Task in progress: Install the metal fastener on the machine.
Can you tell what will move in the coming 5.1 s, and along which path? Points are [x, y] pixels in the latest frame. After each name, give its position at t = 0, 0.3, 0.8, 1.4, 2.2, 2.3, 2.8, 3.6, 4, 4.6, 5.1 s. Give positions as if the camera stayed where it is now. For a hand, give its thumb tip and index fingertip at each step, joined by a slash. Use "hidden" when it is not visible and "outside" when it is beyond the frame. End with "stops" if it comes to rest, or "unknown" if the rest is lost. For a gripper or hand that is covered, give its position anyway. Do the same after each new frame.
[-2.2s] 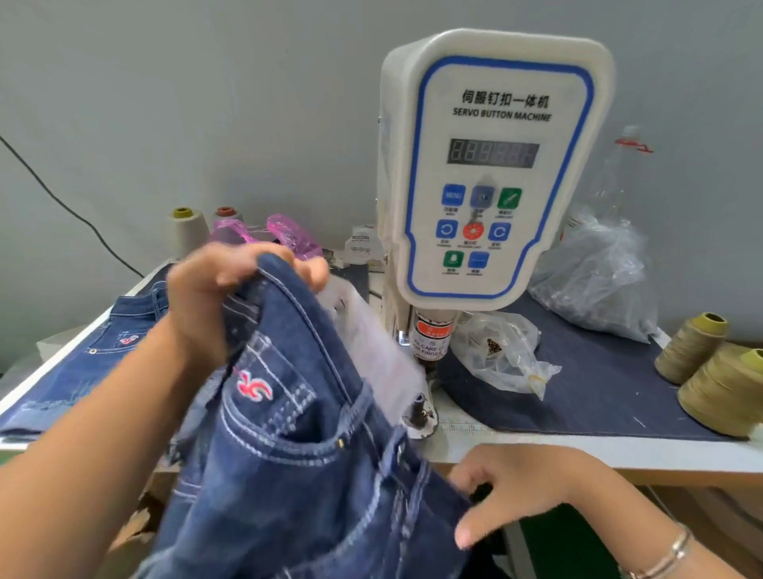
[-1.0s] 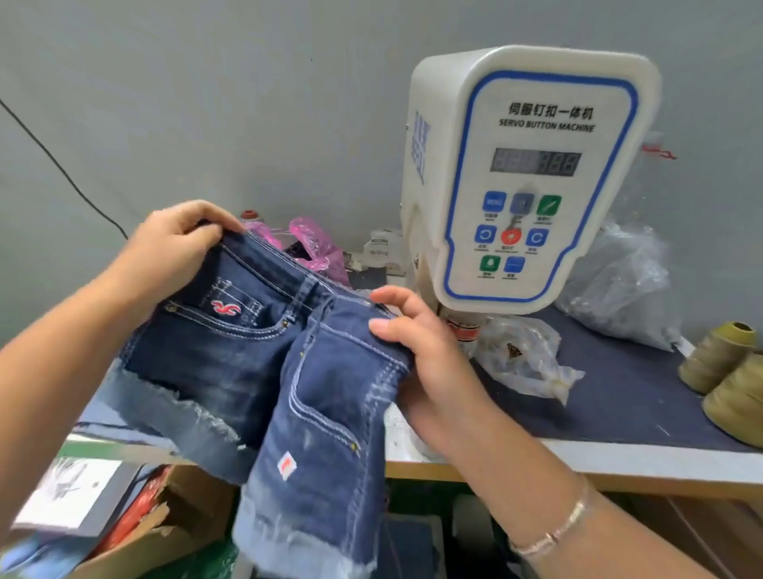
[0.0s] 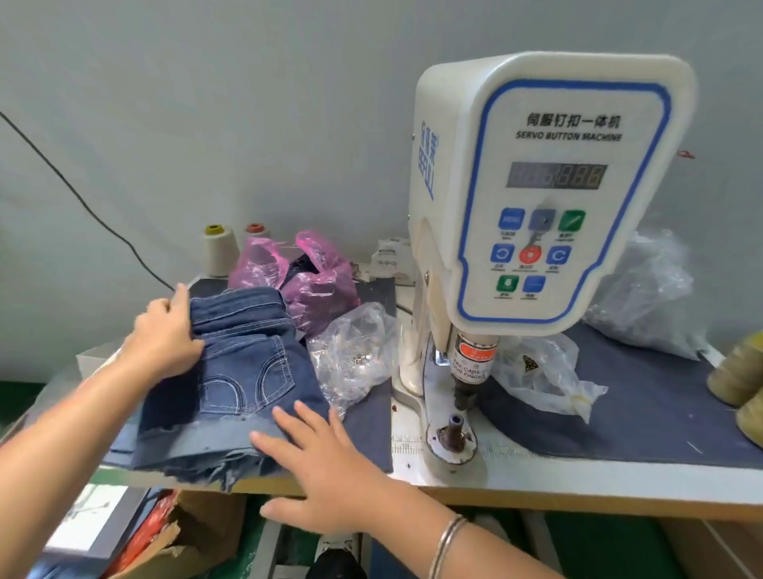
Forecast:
small silver rivet tack: hidden hidden hidden hidden [350, 357] [353, 354] [356, 345] [456, 413] [458, 415] hidden hidden
left hand: [203, 342]/[181, 286] [303, 365]/[289, 326] [357, 350]/[363, 352] [354, 356]/[353, 364] [360, 357]/[358, 353] [362, 355]/[357, 353] [355, 350]/[359, 350] [448, 417]/[457, 417] [452, 415]/[462, 416] [402, 375]/[416, 379] [400, 377]/[413, 384]
right hand: [263, 494]/[253, 422] [275, 504]/[251, 447] [568, 398]/[549, 394] [527, 404]/[511, 403] [527, 404]/[511, 403] [526, 403]/[511, 402] [526, 402]/[510, 403] [525, 400]/[510, 401] [524, 400]/[510, 401] [535, 396]/[522, 386] [524, 359]/[522, 356]

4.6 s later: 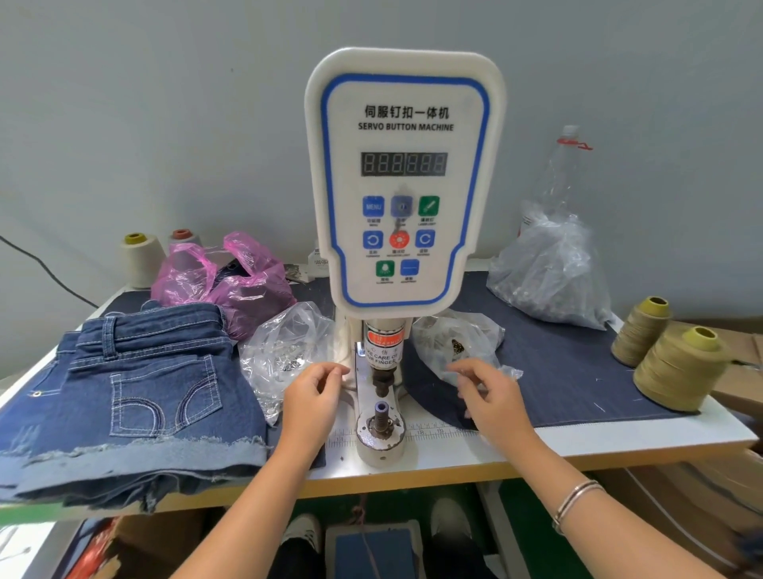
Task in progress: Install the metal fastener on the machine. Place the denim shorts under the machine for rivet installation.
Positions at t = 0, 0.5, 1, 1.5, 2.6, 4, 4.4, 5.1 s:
dark blue denim shorts with paper tag: [149, 402] [149, 402] [149, 402] [149, 402] [149, 402] [149, 402] [162, 399] [171, 377]
left hand: [336, 370]/[349, 372] [334, 373]/[347, 378] [332, 371]/[346, 379] [332, 371]/[346, 379] [332, 371]/[345, 378] [343, 376]/[354, 382] [158, 325]/[153, 306] [177, 283]/[181, 264]
right hand: [460, 376]/[446, 369] [454, 344]/[454, 341] [460, 343]/[455, 335] [468, 350]/[462, 345] [386, 400]/[388, 415] [420, 385]/[402, 393] [412, 413]/[403, 418] [409, 428]/[398, 434]

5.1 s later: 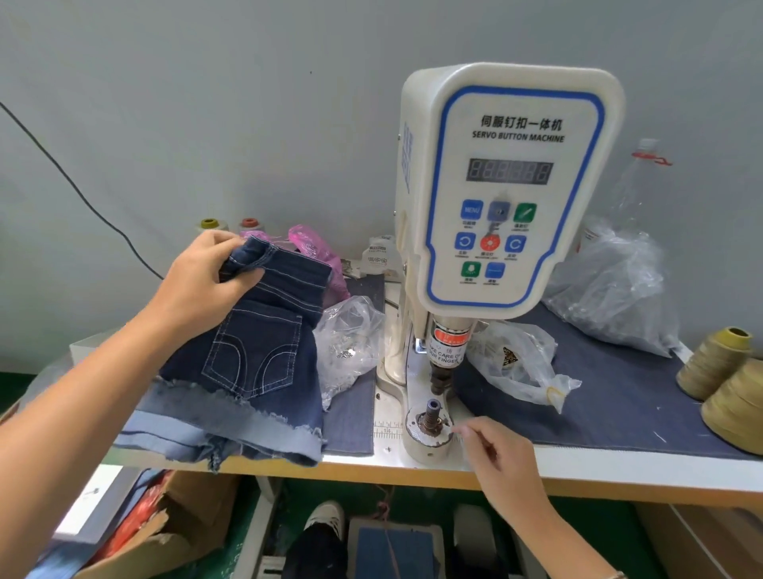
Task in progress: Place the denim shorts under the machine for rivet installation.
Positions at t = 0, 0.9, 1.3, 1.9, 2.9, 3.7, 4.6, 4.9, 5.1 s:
dark blue denim shorts with paper tag: [244, 352] [381, 472] [462, 498] [442, 496] [453, 479] [457, 480] stops
left hand: [257, 267]/[262, 250] [346, 391]/[358, 382] [393, 412]/[391, 402] [399, 393]/[406, 401] [405, 404]/[417, 387] [421, 410]/[429, 388] stops
right hand: [457, 429]/[447, 434] [430, 476]/[418, 469] [493, 417]/[488, 416] [481, 395]/[461, 393] [469, 387]/[457, 387] [482, 406]/[465, 382] stops

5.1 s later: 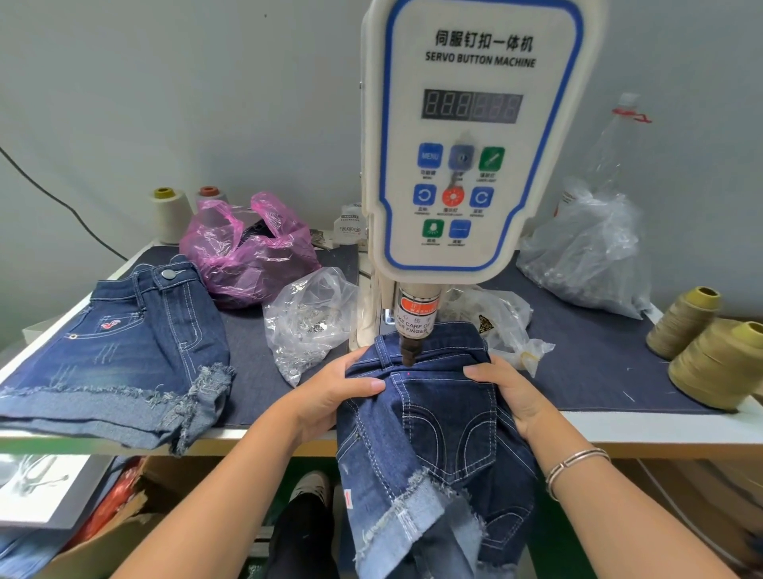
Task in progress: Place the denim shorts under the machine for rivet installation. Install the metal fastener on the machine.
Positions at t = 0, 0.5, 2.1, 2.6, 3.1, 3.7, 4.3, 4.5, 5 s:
dark blue denim shorts with paper tag: [434, 448] [433, 448] [382, 463] [268, 382] [204, 336] [187, 330] stops
small brass rivet cap: hidden hidden hidden hidden hidden hidden hidden [489, 323] [423, 362]
left hand: [390, 387]/[398, 356] [388, 387]/[396, 355] [363, 398]/[378, 380] unknown
right hand: [460, 373]/[441, 351] [460, 373]/[443, 351] [407, 398]/[384, 410] [433, 388]/[417, 377] [479, 322]/[474, 320] [480, 326]/[481, 316] [488, 326]/[491, 329] [495, 330]/[497, 333] [423, 363]/[420, 362]

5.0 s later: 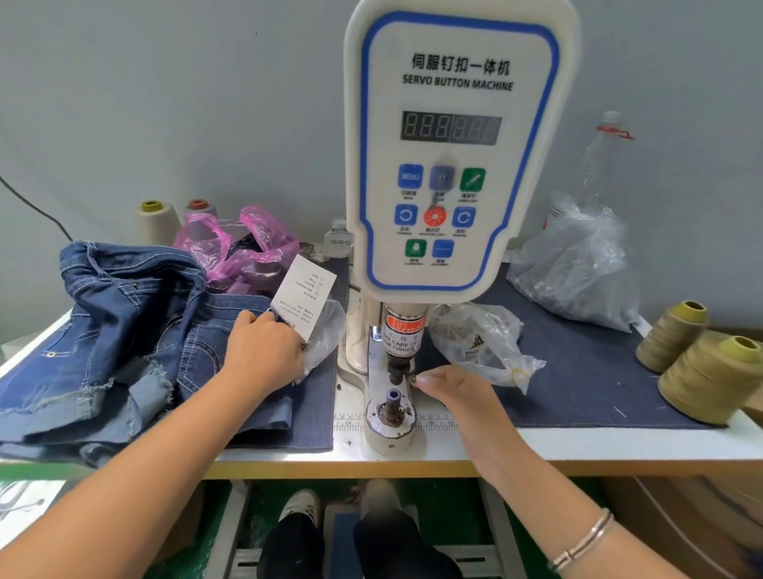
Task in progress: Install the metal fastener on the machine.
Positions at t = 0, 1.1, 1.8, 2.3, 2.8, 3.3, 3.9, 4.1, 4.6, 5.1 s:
small brass rivet cap: [412, 378] [397, 385] hidden hidden hidden hidden hidden hidden hidden hidden
small silver rivet tack: hidden hidden hidden hidden hidden [305, 342] [299, 342] [300, 342] [369, 372] [395, 388]
left hand: [294, 337]/[284, 350] [291, 344]/[294, 350] [293, 343]/[303, 337] [290, 337]/[295, 340] [299, 336]/[305, 340] [304, 340]/[297, 346] [295, 344]/[299, 341] [295, 345]/[299, 343] [369, 378]/[370, 376] [391, 386]/[397, 390]
right hand: [412, 380]/[409, 379] [398, 391]/[390, 388] [454, 374]/[438, 370] stops

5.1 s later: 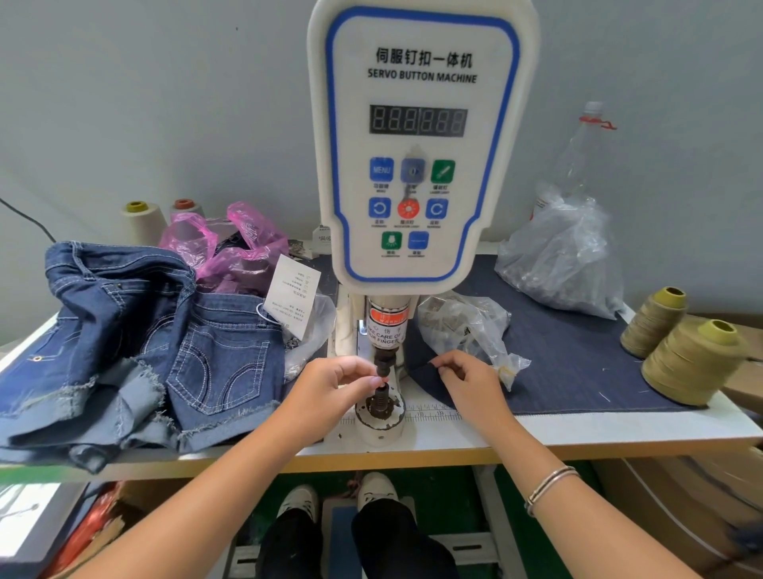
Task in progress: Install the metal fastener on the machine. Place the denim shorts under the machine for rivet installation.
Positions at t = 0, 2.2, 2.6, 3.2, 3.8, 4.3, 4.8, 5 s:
dark blue denim shorts with paper tag: [155, 350] hidden [207, 496] [388, 502] [380, 487] [385, 471] [381, 468] [379, 467]
small brass rivet cap: hidden hidden hidden [281, 470] [309, 442] hidden hidden hidden
right hand: [441, 368]/[428, 363] [337, 430]/[316, 383] [287, 509]/[276, 456] [423, 453]/[389, 433] [400, 428]/[384, 419] [395, 379]/[388, 386] [388, 362]/[380, 378] [389, 362]/[380, 375]

